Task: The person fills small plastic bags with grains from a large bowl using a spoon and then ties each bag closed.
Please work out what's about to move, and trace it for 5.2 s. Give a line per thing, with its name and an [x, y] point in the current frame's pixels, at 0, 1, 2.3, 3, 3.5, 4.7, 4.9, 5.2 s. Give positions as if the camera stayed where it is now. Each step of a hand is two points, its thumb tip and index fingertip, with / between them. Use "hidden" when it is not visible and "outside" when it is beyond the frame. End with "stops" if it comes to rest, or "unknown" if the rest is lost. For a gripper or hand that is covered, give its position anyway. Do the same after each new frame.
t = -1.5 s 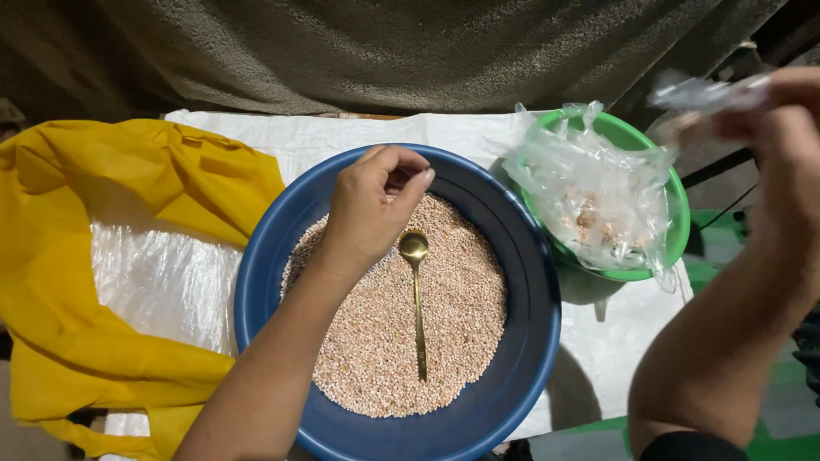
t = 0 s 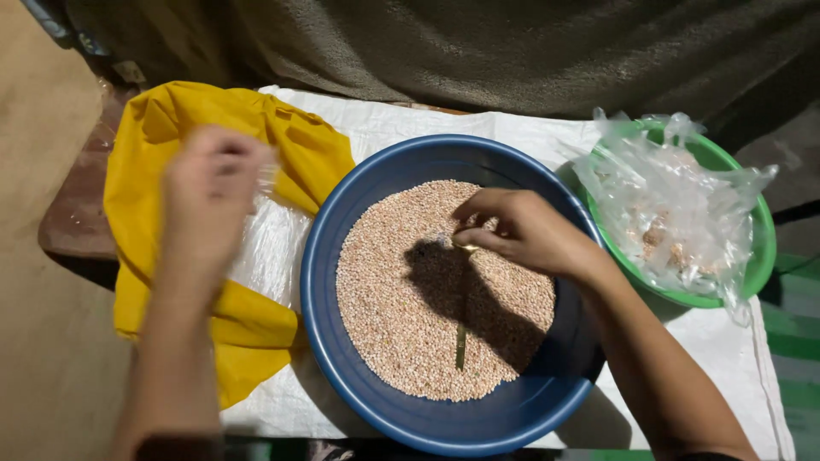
gold long-handled spoon: [463, 301] [463, 301] [460, 274] [511, 248] [568, 134] [516, 264] [546, 221] [565, 160]
small clear plastic bag: [263, 186] [416, 196] [417, 247] [414, 253] [424, 261] [414, 266] [412, 269] [417, 272]
left hand: [270, 152]/[264, 153] [319, 221]/[310, 194] [461, 196]/[450, 172] [460, 204]/[453, 179] [461, 231]/[470, 197] [455, 212]/[462, 170] [448, 215]/[459, 172] [451, 225]/[466, 186]
right hand: [455, 241]/[453, 227] [501, 181]/[499, 179] [464, 306]/[455, 306] [540, 196]/[530, 197] [642, 79]/[630, 78] [553, 206]/[541, 206] [614, 155]/[598, 156] [656, 107]/[644, 108]

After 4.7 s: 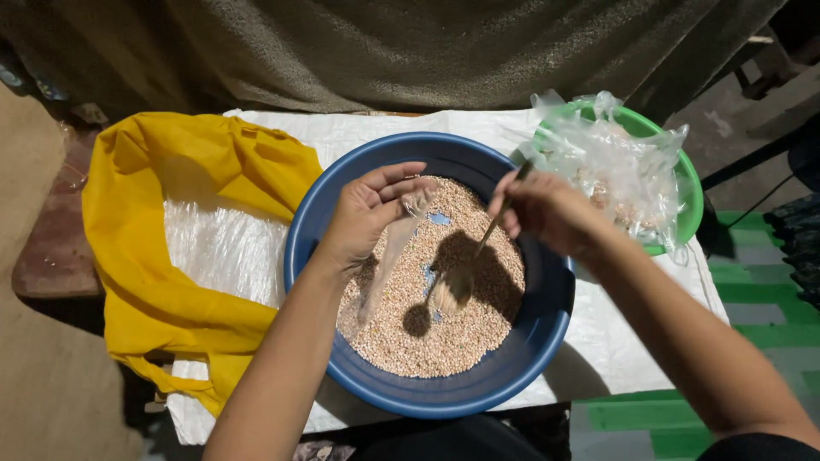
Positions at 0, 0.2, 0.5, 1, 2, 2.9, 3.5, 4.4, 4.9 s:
gold long-handled spoon: [482, 243] [502, 199] [506, 141] [524, 140] [512, 115] [436, 276] [441, 282] stops
small clear plastic bag: [389, 256] [388, 260] [393, 263] [384, 264] [386, 256] [383, 256] [401, 249] [471, 140] [502, 110]
left hand: [419, 202]/[420, 163] [413, 206]/[418, 166] [418, 215]/[427, 178] [407, 207]/[413, 174] [411, 207]/[411, 172] [403, 198]/[400, 167] [417, 198]/[405, 160] [464, 164]/[464, 187] [459, 194]/[462, 209]
right hand: [507, 187]/[497, 188] [549, 133]/[536, 137] [573, 87]/[563, 89] [559, 111]/[549, 113] [579, 62]/[570, 62] [455, 299]/[442, 296] [429, 174]/[434, 170] [520, 35]/[536, 39] outside

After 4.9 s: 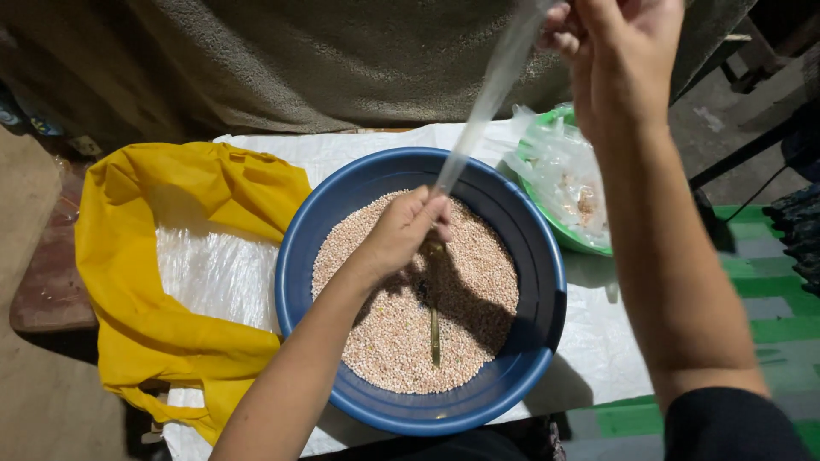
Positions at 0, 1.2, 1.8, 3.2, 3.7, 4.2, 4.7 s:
small clear plastic bag: [477, 122] [451, 161] [398, 143] [415, 113] [398, 125] [419, 120] [621, 187]
left hand: [443, 205]/[447, 220] [460, 229]/[438, 233] [381, 109]/[386, 119] [402, 127]/[403, 126] [401, 115]/[423, 132] [403, 122]/[404, 123] [420, 127]/[418, 124]
right hand: outside [482, 30]/[460, 125] [406, 161]/[412, 171] [408, 141]/[408, 131] [412, 128]/[412, 120] [446, 128]/[438, 120] [664, 175]/[650, 165]

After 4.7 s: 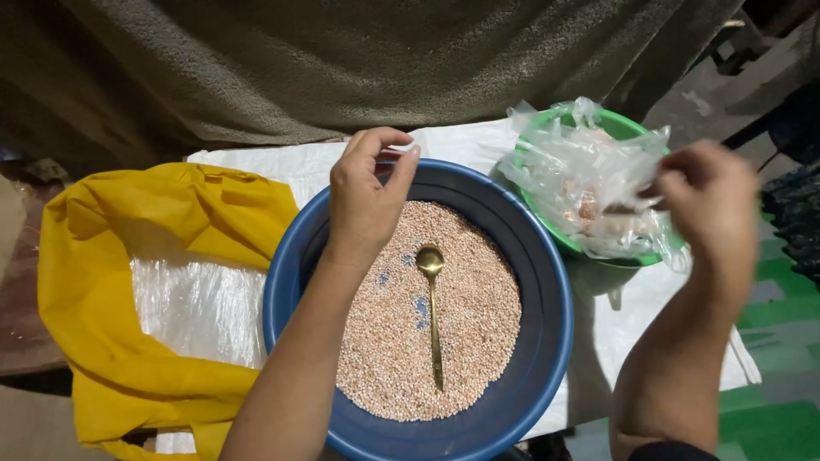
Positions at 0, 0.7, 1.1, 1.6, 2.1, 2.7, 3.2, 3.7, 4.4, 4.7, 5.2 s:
gold long-handled spoon: [434, 311] [434, 311] [434, 311] [434, 311] [434, 311] [434, 311] [436, 299] [445, 255] [531, 125] [501, 101] [474, 90]
small clear plastic bag: hidden hidden hidden [140, 255] [279, 197] [436, 218] [370, 195] [371, 202] [391, 227] stops
left hand: [413, 148]/[411, 144] [203, 224]/[201, 219] [138, 267]/[142, 263] [128, 229]/[99, 235] [303, 238]/[259, 189] [467, 230]/[437, 165] [367, 163]/[359, 142] [371, 161]/[374, 161] [410, 198]/[406, 178] [408, 198]/[406, 178] [413, 193]/[402, 161]
right hand: [670, 182]/[656, 171] [465, 294]/[458, 274] [465, 297]/[461, 287] [466, 297]/[462, 286] [468, 293]/[461, 281] [467, 162]/[475, 165] [430, 345]/[433, 343] [451, 218]/[449, 229] [587, 62]/[569, 75] [555, 26]/[540, 41] [516, 9]/[500, 36]

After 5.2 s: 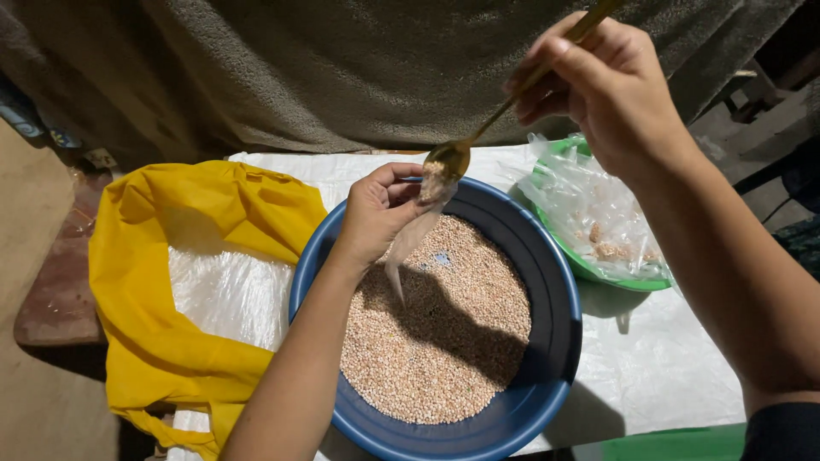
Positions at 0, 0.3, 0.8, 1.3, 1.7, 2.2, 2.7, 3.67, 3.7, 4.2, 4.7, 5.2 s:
gold long-handled spoon: [504, 109] [512, 115] [465, 282] [500, 215] [515, 104] [501, 243] [450, 325] stops
small clear plastic bag: [411, 234] [412, 234] [389, 228] [401, 246] [409, 249] [400, 216] [403, 239] [463, 125] [462, 126] [433, 175] [457, 125] [472, 136]
left hand: [436, 202]/[428, 173] [437, 209]/[435, 179] [404, 191]/[403, 158] [420, 200]/[415, 162] [430, 207]/[430, 159] [390, 187]/[387, 132] [402, 198]/[406, 141] [391, 184]/[390, 134] [390, 183]/[390, 134] [452, 209]/[464, 212] [446, 205]/[454, 227] [447, 227]/[449, 239]
right hand: [544, 44]/[528, 66] [533, 89]/[511, 97] [469, 243]/[463, 245] [534, 156]/[522, 167] [571, 46]/[559, 54] [484, 221]/[469, 213] [450, 234]/[443, 225] [500, 57]/[514, 74] [514, 39]/[531, 60] [460, 95]/[473, 92] outside/[557, 3] [428, 187]/[403, 195]

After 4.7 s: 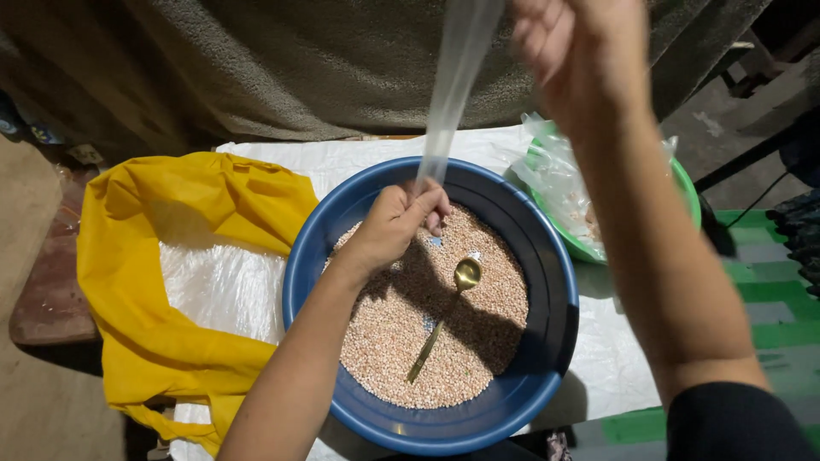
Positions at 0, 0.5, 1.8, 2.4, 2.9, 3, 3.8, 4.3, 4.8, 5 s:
small clear plastic bag: [447, 109] [464, 120] [404, 122] [420, 148] [421, 129] [409, 130] [418, 145] [427, 147] [622, 176] hidden
left hand: [440, 192]/[449, 214] [442, 214]/[444, 227] [370, 119]/[369, 123] [427, 148]/[421, 149] [418, 145]/[419, 139] [400, 133]/[401, 131] [415, 126]/[423, 145] [414, 134]/[415, 145] [331, 138]/[331, 127] [222, 236]/[217, 245]
right hand: outside [420, 174]/[395, 183] [466, 88]/[452, 124] [452, 126]/[447, 140] [457, 108]/[436, 106] [423, 152]/[419, 126] [419, 145]/[425, 136] [443, 143]/[439, 134] [643, 183]/[642, 154] [573, 236]/[585, 203]

